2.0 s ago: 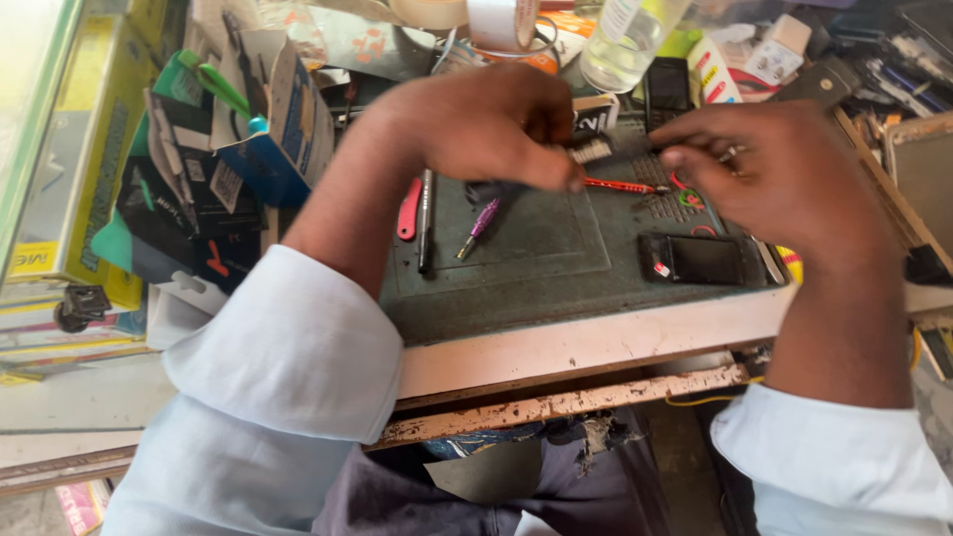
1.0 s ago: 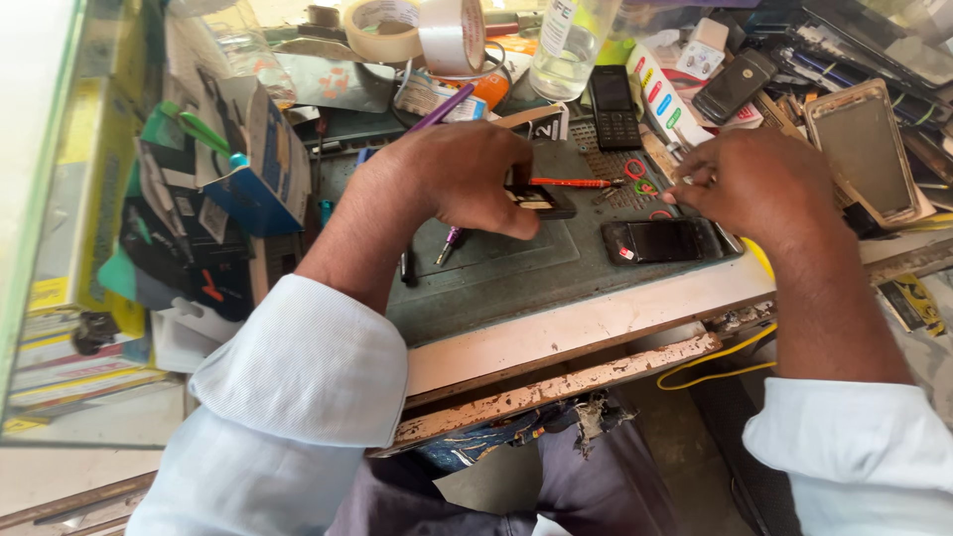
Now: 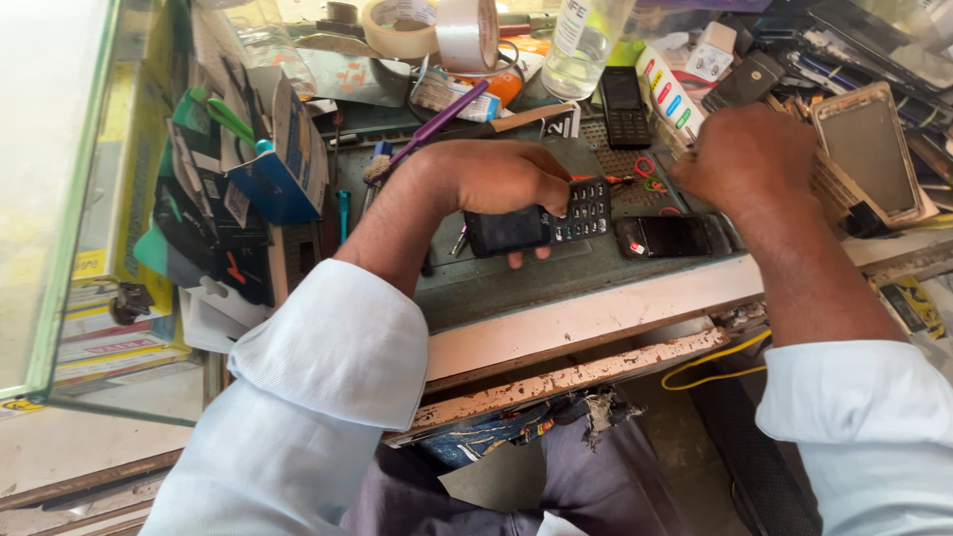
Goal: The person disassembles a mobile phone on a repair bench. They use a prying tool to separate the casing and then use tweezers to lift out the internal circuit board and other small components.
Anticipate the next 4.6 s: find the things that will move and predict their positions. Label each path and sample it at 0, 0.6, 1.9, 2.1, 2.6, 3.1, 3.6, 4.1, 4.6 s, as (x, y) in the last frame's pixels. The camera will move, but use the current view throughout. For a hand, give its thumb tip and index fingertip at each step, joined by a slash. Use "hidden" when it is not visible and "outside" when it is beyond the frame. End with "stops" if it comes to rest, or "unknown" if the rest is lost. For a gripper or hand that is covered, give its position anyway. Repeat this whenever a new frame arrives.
black keypad phone with open back: (539, 219) (538, 221) (540, 232) (544, 242) (545, 239) (560, 221) (593, 213) (599, 213) (592, 236)
flat metal prying tool: hidden (729, 163) (696, 255) (680, 268) (660, 266) (651, 256) (655, 259) (649, 258) (614, 267)
left hand: (562, 208)/(564, 230) (576, 267)/(579, 226) (584, 242)/(595, 231) (595, 258)/(583, 254) (590, 196)/(590, 231) (593, 265)/(594, 236) (602, 267)/(608, 242) (603, 256)/(602, 228) (593, 279)/(596, 243)
right hand: (682, 171)/(712, 159) (794, 122)/(820, 117) (660, 247)/(675, 237) (643, 258)/(657, 249) (639, 257)/(640, 250) (636, 254)/(636, 246) (637, 254)/(637, 248) (635, 249)/(632, 242) (610, 271)/(616, 278)

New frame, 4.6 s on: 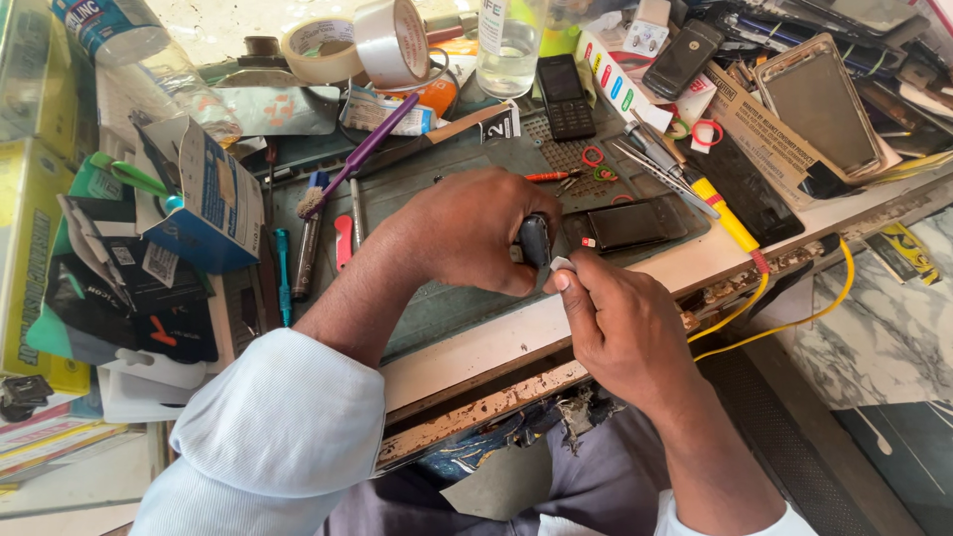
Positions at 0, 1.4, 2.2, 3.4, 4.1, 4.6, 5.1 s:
black keypad phone with open back: (535, 241) (515, 218) (505, 228) (484, 230) (490, 228) (496, 228) (500, 231)
flat metal prying tool: (564, 268) (571, 230) (556, 249) (535, 279) (537, 269) (536, 248) hidden
left hand: (541, 286)/(541, 248) (556, 198)/(563, 170) (517, 216)/(521, 165) (481, 249)/(495, 222) (496, 251)/(496, 224) (499, 248)/(493, 220) (505, 253)/(491, 227)
right hand: (559, 274)/(570, 278) (578, 241)/(556, 234) (547, 252)/(550, 245) (529, 286)/(531, 274) (535, 276)/(537, 272) (537, 261)/(544, 251) (531, 233)/(555, 249)

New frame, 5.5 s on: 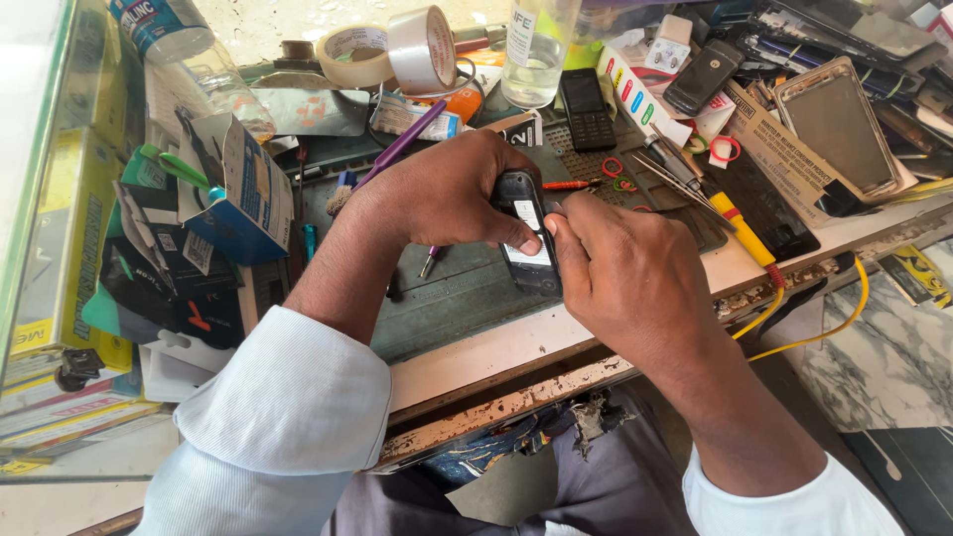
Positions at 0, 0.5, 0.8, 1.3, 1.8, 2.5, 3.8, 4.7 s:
flat metal prying tool: hidden hidden (576, 236) (569, 296) (568, 292) (567, 285) (573, 273) (575, 280)
right hand: (554, 222)/(579, 236) (553, 214)/(574, 225) (567, 242)/(572, 239) (563, 304)/(571, 305) (565, 299)/(584, 315) (562, 294)/(572, 308) (571, 284)/(584, 304) (568, 284)/(573, 312)

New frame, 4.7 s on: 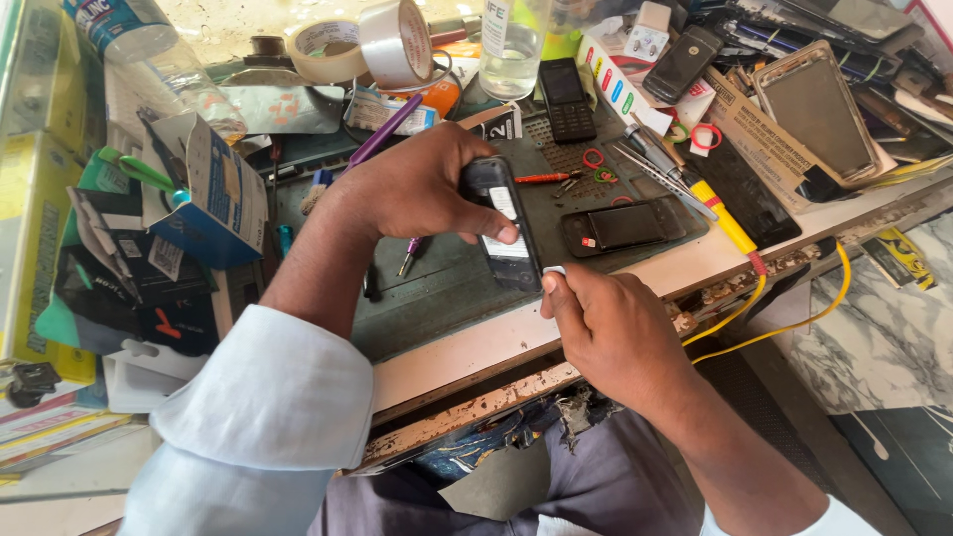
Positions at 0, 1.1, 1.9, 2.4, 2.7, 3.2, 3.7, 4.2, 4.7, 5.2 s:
black keypad phone with open back: (502, 225) (517, 244) (536, 274) (537, 269) (535, 269) (537, 262) (538, 267) (537, 265) (539, 238) (527, 216)
flat metal prying tool: (555, 274) (595, 280) (619, 267) (618, 266) (622, 267) (633, 260) (639, 264) (635, 266) (646, 262) (677, 252)
left hand: (507, 243)/(513, 208) (522, 253)/(483, 184) (505, 308)/(504, 274) (520, 304)/(512, 265) (510, 288)/(513, 255) (511, 290)/(512, 259) (487, 291)/(496, 258) (490, 289)/(486, 261) (511, 258)/(515, 211) (549, 208)/(557, 159)
right hand: (548, 279)/(555, 306) (564, 297)/(575, 270) (579, 281)/(589, 248) (580, 282)/(591, 249) (579, 275)/(597, 245) (595, 262)/(608, 245) (604, 266)/(612, 244) (595, 263)/(606, 251) (608, 258)/(609, 236) (627, 254)/(634, 232)

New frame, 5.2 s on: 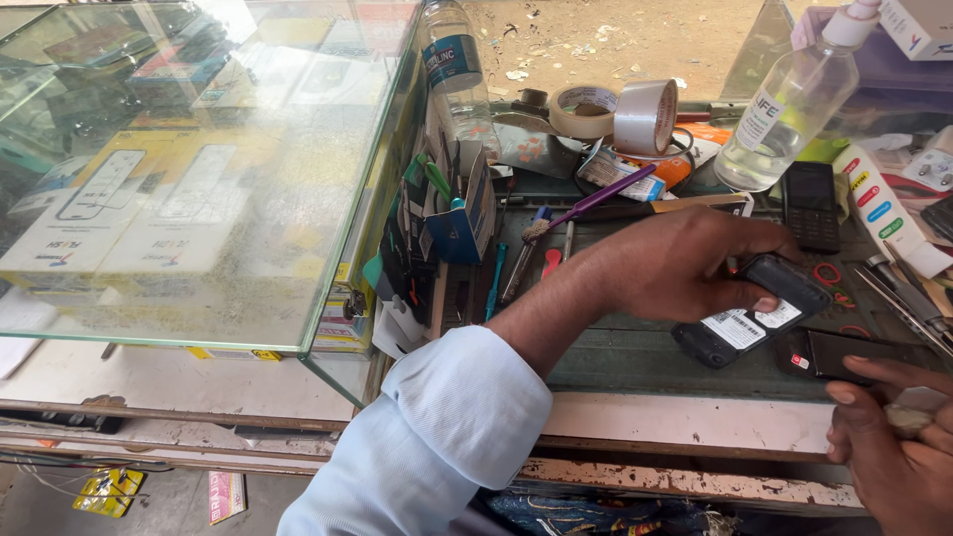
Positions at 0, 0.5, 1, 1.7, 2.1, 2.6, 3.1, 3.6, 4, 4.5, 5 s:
black keypad phone with open back: (749, 313) (747, 309) (716, 318) (685, 345) (711, 340) (698, 361) (699, 365) (696, 367) (700, 369) stops
flat metal prying tool: (913, 412) (912, 430) (854, 362) (799, 355) (811, 361) (787, 389) (781, 392) (773, 391) (769, 385) (757, 386) hidden
left hand: (779, 314)/(804, 269) (794, 338)/(789, 265) (756, 349)/(788, 278) (725, 391)/(749, 333) (707, 378)/(730, 343) (689, 383)/(727, 375) (680, 372)/(725, 380) (685, 378)/(721, 381) stops
right hand: (838, 390)/(854, 369) (895, 386)/(873, 373) (869, 352)/(830, 357) (790, 370)/(784, 351) (798, 366)/(787, 352) (784, 396)/(787, 378) (782, 403)/(782, 381) (783, 404)/(783, 388) (773, 403)/(800, 398) (817, 411)/(806, 395) (814, 414)/(798, 388)

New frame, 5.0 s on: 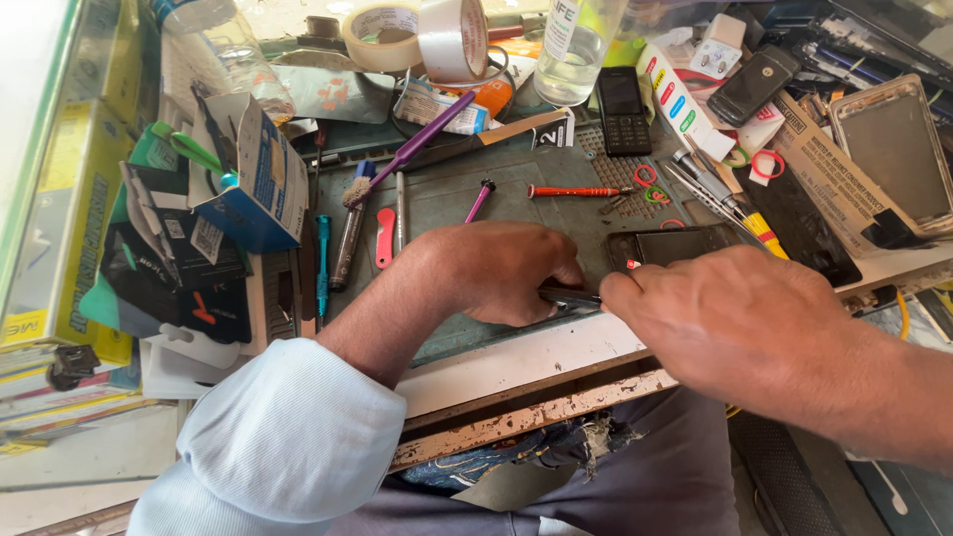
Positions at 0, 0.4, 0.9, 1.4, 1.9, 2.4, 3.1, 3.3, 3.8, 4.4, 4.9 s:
black keypad phone with open back: (557, 296) (558, 293) (558, 295) (562, 290) (566, 288) (575, 302) (535, 313) (534, 313) (516, 306) (508, 307) (509, 312)
left hand: (545, 309)/(571, 303) (546, 309)/(559, 289) (542, 312)/(549, 293) (547, 310)/(557, 297) (552, 305)/(557, 292) (541, 299)/(544, 298) (537, 332)/(514, 301) (527, 327)/(512, 299) (507, 308)/(518, 279) (513, 302)/(515, 278) (556, 337)/(512, 286)
right hand: (649, 316)/(634, 295) (611, 306)/(628, 298) (621, 309)/(620, 299) (628, 309)/(606, 289) (627, 307)/(607, 281) (597, 308)/(623, 296) (617, 306)/(636, 289) (614, 306)/(590, 268) (575, 318)/(556, 285) (586, 302)/(595, 290) (572, 320)/(586, 309)

